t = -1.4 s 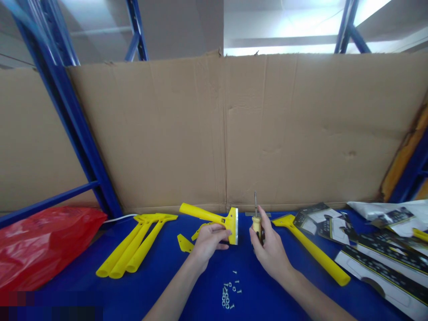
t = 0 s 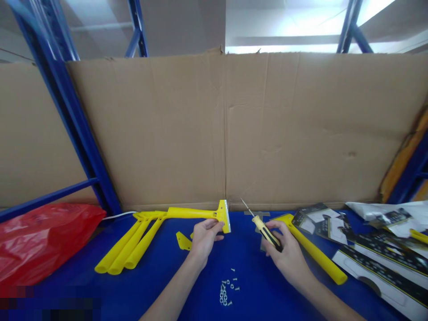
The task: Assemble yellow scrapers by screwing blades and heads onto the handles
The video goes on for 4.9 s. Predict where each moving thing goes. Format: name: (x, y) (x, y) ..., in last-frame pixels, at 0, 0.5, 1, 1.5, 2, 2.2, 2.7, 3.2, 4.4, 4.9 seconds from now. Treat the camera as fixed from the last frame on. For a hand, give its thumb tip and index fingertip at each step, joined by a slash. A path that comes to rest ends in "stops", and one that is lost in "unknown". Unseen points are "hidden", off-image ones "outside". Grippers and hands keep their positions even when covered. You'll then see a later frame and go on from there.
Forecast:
yellow and black screwdriver: (262, 227) (262, 231) (260, 234) (260, 234) (260, 234) (259, 235) (261, 233) (261, 234) (256, 250) (258, 248)
metal scraper blade: (228, 216) (228, 216) (229, 216) (229, 216) (229, 217) (230, 217) (231, 218) (238, 234) stops
left hand: (225, 222)/(225, 220) (226, 222)/(225, 221) (224, 224)/(224, 221) (224, 224)/(225, 221) (224, 224)/(225, 221) (224, 224)/(224, 222) (228, 225)/(226, 223) (227, 224)/(225, 223) (223, 222)/(221, 220) (214, 223)/(213, 223)
right hand: (264, 236)/(265, 228) (268, 232)/(269, 229) (265, 236)/(266, 234) (265, 236)/(266, 235) (264, 236)/(265, 235) (265, 237)/(264, 234) (269, 237)/(268, 233) (268, 238)/(268, 237) (263, 255)/(250, 236) (263, 252)/(251, 247)

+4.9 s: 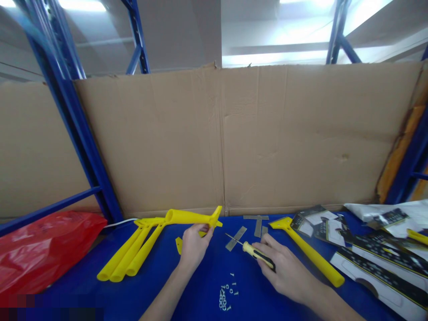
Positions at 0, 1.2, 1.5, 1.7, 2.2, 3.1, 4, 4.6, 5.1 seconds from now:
yellow scraper handle: (193, 218) (229, 237) (202, 210) (200, 212) (199, 218) (197, 215) (244, 260) (249, 266) (250, 267)
yellow and black screwdriver: (253, 251) (262, 246) (257, 250) (257, 250) (257, 250) (257, 250) hidden hidden hidden
yellow scraper head plate: (215, 218) (217, 220) (220, 225) (221, 227) (215, 233) (203, 275) stops
left hand: (213, 228)/(212, 228) (206, 231)/(211, 230) (219, 231)/(219, 231) (224, 231)/(223, 230) (222, 231)/(221, 233) (213, 221)/(210, 220) (220, 239)/(226, 232) (215, 224)/(211, 215) (219, 230)/(217, 224)
right hand: (261, 256)/(249, 251) (266, 245)/(263, 238) (256, 235)/(253, 226) (238, 232)/(236, 223) (220, 219)/(220, 226) (217, 222)/(216, 235) (227, 225)/(222, 228) (232, 226)/(225, 233) (232, 227)/(223, 233)

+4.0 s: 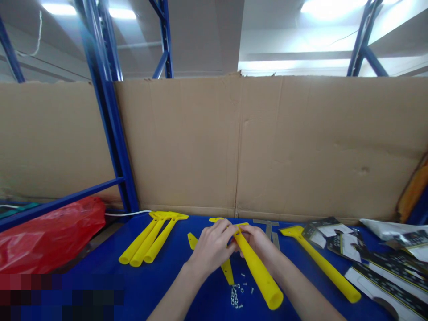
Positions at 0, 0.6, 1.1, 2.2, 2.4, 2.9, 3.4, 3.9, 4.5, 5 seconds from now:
yellow scraper handle: (254, 262) (258, 268) (259, 270) (261, 271) (262, 270) (260, 261) (261, 258) (257, 257) (258, 254) (258, 258)
metal scraper blade: (250, 239) (250, 239) (250, 239) (250, 239) (250, 239) (250, 239) (246, 242) (242, 233) (224, 214) (232, 215)
left hand: (231, 239)/(237, 232) (227, 223)/(222, 214) (230, 229)/(227, 224) (229, 234)/(227, 227) (229, 228)/(228, 227) (228, 226)/(229, 231) (241, 247)/(242, 252) (228, 245)/(238, 242) (219, 220)/(214, 216) (223, 222)/(221, 218)
right hand: (238, 226)/(233, 228) (243, 228)/(235, 233) (242, 228)/(233, 233) (240, 228)/(235, 231) (241, 227)/(233, 231) (253, 222)/(247, 222) (258, 221)/(255, 221) (250, 227)/(252, 224) (246, 226)/(245, 224) (242, 229)/(240, 227)

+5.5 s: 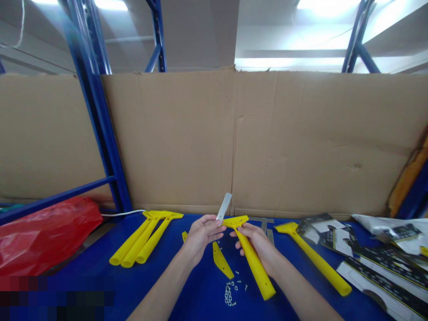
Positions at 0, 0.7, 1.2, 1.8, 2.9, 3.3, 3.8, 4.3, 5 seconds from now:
yellow scraper handle: (252, 256) (252, 256) (251, 257) (254, 259) (253, 261) (253, 261) (252, 261) (252, 263) (254, 274)
metal scraper blade: (224, 208) (222, 207) (226, 212) (232, 219) (231, 218) (231, 219) (232, 219) (231, 222) (237, 226)
left hand: (221, 220)/(218, 218) (222, 218)/(215, 218) (222, 219)/(218, 220) (225, 227)/(225, 224) (219, 219)/(221, 220) (222, 224)/(224, 222) (226, 225)/(225, 222) (225, 225)/(224, 219) (229, 231)/(230, 225)
right hand: (237, 227)/(234, 224) (236, 229)/(235, 224) (236, 229)/(233, 224) (236, 226)/(233, 226) (233, 229)/(231, 229) (234, 228)/(231, 229) (234, 230)/(231, 230) (233, 232)/(229, 230) (236, 225)/(231, 233)

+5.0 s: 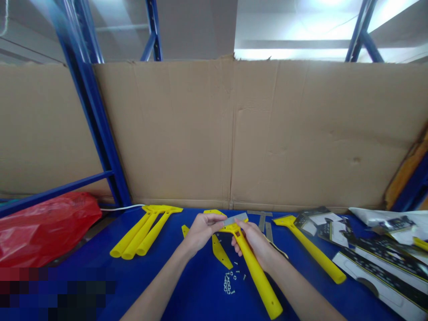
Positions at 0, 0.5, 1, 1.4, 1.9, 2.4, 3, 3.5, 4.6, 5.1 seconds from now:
yellow scraper handle: (252, 265) (249, 265) (241, 266) (239, 266) (242, 269) (242, 269) (245, 269) (243, 269) (250, 264) (250, 263)
left hand: (228, 224)/(228, 218) (227, 219)/(226, 215) (225, 218)/(223, 209) (222, 218)/(222, 210) (221, 216)/(222, 212) (218, 216)/(222, 212) (222, 220)/(223, 216) (223, 219)/(222, 213) (226, 218)/(223, 213) (210, 232)/(216, 228)
right hand: (235, 218)/(230, 226) (236, 216)/(231, 223) (238, 216)/(237, 218) (240, 217)/(239, 214) (241, 218)/(239, 213) (242, 219)/(238, 215) (242, 220)/(240, 215) (242, 219)/(243, 213) (236, 221)/(232, 224) (238, 219)/(235, 223)

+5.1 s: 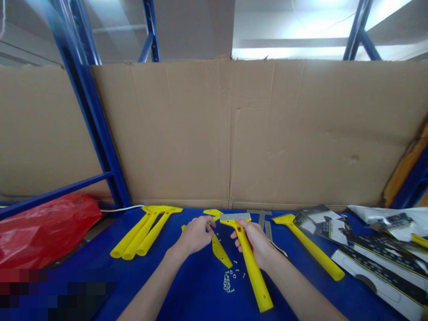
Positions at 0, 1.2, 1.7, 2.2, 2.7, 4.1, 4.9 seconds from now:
yellow scraper head plate: (221, 251) (234, 256) (222, 232) (215, 204) (225, 206) (233, 217) (232, 218)
left hand: (209, 232)/(216, 228) (222, 254)/(230, 255) (215, 232)/(216, 238) (214, 202)/(207, 203) (216, 205)/(215, 204) (223, 214)/(223, 215) (223, 215)/(220, 210)

